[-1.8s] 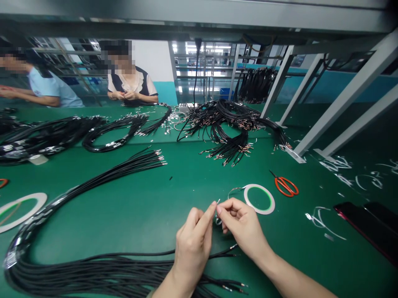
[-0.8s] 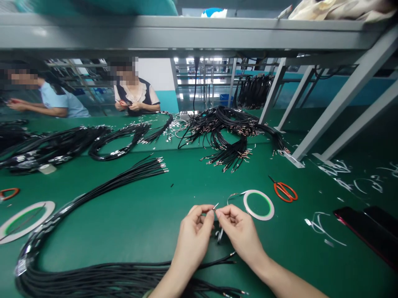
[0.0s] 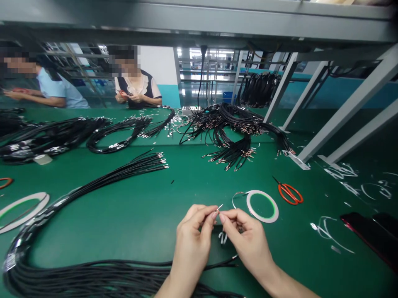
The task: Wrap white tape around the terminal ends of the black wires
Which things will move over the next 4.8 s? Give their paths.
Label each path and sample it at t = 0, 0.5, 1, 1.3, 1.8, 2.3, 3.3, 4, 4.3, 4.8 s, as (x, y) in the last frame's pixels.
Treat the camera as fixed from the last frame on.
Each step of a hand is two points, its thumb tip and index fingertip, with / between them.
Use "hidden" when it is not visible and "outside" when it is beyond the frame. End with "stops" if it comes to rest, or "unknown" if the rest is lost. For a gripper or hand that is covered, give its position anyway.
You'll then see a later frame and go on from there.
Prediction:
white tape strip: (223, 235) (228, 239) (226, 242) (227, 244) (231, 242) (231, 245) (233, 246) (233, 244) (231, 219) (224, 223)
left hand: (216, 215)/(221, 209) (217, 209)/(219, 212) (216, 209)/(217, 208) (217, 211)/(213, 207) (219, 211)/(215, 211) (219, 210)/(215, 212) (217, 211)/(218, 225) (219, 215)/(219, 230) (221, 215)/(222, 215) (217, 218)/(222, 217)
right hand: (222, 218)/(218, 221) (222, 216)/(220, 223) (221, 217)/(218, 217) (221, 214)/(216, 210) (223, 212)/(221, 218) (222, 212)/(221, 219) (222, 212)/(219, 217) (221, 210)/(219, 215) (230, 200)/(228, 202) (228, 204)/(228, 202)

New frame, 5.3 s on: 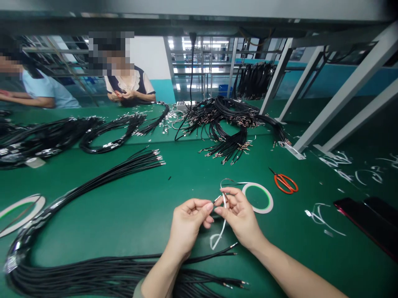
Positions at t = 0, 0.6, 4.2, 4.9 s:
bundle of black wires: (16, 257) (16, 257) (124, 216) (122, 203)
single black wire: (213, 204) (175, 258) hidden hidden
white tape strip: (225, 211) (219, 197) hidden hidden
left hand: (215, 205)/(212, 206) (241, 238)/(241, 243) (118, 193)/(119, 195) (107, 200)/(103, 195)
right hand: (217, 206)/(222, 191) (225, 196)/(221, 184) unknown

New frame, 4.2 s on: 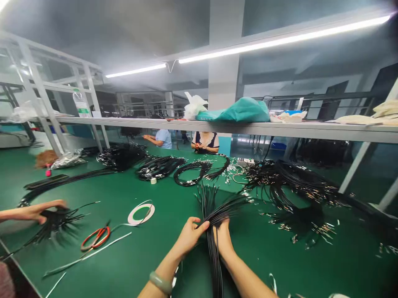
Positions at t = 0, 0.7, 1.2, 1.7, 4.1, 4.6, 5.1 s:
bundle of black wires: (213, 244) (207, 231) (180, 207) (147, 171) hidden hidden hidden
white tape strip: hidden hidden hidden hidden (293, 285) (293, 285) (283, 284)
left hand: (209, 222)/(203, 223) (196, 223)/(190, 217) (175, 188)/(175, 192) (158, 174)/(155, 172) (206, 215)/(203, 207) (249, 252)/(240, 226) (272, 296)/(263, 290)

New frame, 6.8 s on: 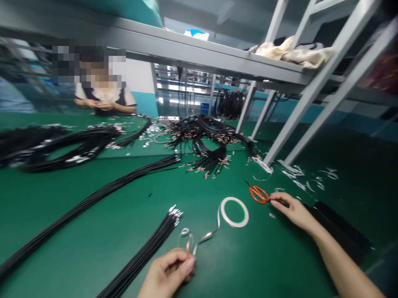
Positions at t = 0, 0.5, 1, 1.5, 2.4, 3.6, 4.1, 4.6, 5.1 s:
bundle of black wires: (44, 235) (44, 235) outside outside outside stops
white tape strip: hidden (189, 245) (214, 226) (209, 219) (201, 248) (209, 225) (204, 233) (205, 233) (208, 248)
right hand: (272, 202)/(271, 202) (189, 250)/(187, 229) (214, 221)/(214, 221) (214, 217)/(214, 214) (201, 239)/(198, 230) (205, 222)/(206, 215) (195, 236)/(199, 221) (197, 236)/(201, 222) (204, 226)/(204, 222)

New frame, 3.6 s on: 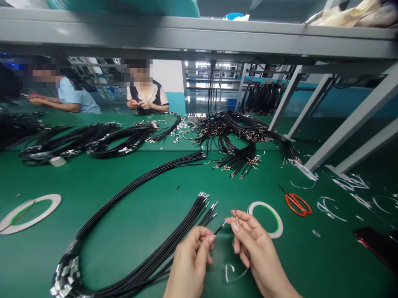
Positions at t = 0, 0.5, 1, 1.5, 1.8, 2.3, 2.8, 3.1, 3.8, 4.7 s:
single black wire: (217, 231) (218, 240) (218, 240) (220, 235) (219, 234) (221, 236) (223, 236) (225, 235) (222, 235) (220, 235)
white tape strip: (237, 225) (232, 232) (232, 232) (236, 250) (229, 243) (231, 269) (233, 272) (234, 272) (231, 273) (224, 267)
left hand: (213, 236)/(215, 244) (216, 240)/(218, 248) (217, 238)/(218, 249) (221, 239)/(219, 232) (218, 241)/(217, 228) (218, 244)/(220, 231) (218, 246)/(224, 233) (217, 250)/(228, 234) (219, 245)/(224, 233) (218, 232)/(222, 238)
right hand: (233, 221)/(233, 214) (222, 233)/(226, 218) (224, 234)/(227, 220) (232, 226)/(231, 221) (231, 231)/(227, 232) (228, 234)/(224, 241) (227, 233)/(225, 243) (228, 233)/(225, 242) (227, 233)/(223, 242) (224, 237)/(219, 239)

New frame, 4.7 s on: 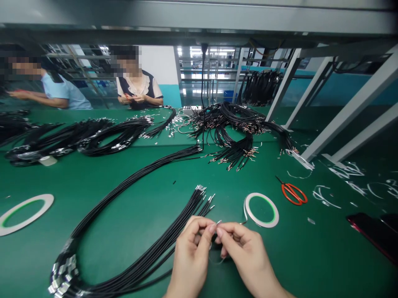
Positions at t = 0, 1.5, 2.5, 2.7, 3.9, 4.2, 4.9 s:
white tape strip: (219, 258) (219, 265) (219, 266) (219, 265) (221, 266) (222, 266) (220, 272)
left hand: (213, 226)/(217, 231) (216, 227)/(216, 227) (218, 228)/(213, 225) (218, 227)/(214, 227) (216, 227)/(216, 237) (216, 226)/(216, 242) (213, 227)/(212, 237)

